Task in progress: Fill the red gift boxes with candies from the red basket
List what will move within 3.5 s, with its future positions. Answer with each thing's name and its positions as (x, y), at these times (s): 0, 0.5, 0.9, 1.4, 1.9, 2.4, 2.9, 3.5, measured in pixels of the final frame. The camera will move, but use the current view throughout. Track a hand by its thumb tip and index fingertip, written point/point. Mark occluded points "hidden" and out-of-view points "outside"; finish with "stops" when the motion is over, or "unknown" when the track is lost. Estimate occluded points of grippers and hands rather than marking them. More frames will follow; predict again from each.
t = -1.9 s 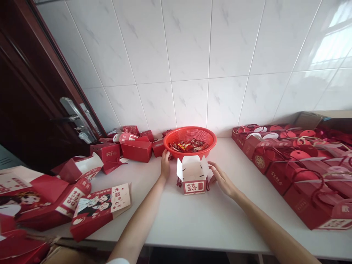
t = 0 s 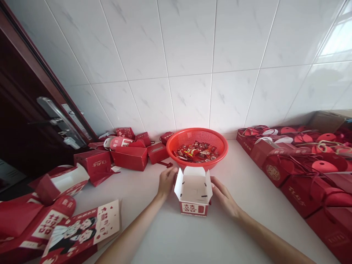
left hand: (178, 168)/(176, 178) (186, 160)/(188, 157) (187, 162)/(189, 153) (192, 166)/(193, 162) (199, 168)/(202, 163) (204, 156)/(205, 152) (208, 147)/(202, 144) (201, 139)/(204, 138)
right hand: (209, 182)/(201, 182) (221, 156)/(217, 156) (203, 148)/(201, 149) (202, 149)/(202, 149) (203, 147)/(203, 147) (206, 140)/(204, 143) (202, 146)/(202, 142) (205, 140)/(207, 142)

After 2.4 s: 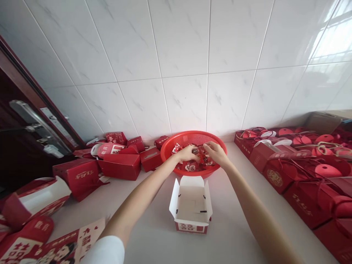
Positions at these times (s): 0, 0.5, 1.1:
left hand: (202, 163)/(202, 158) (205, 153)/(199, 150) (198, 144)/(201, 142)
right hand: (203, 145)/(202, 148) (199, 152)/(199, 147) (202, 146)/(204, 147)

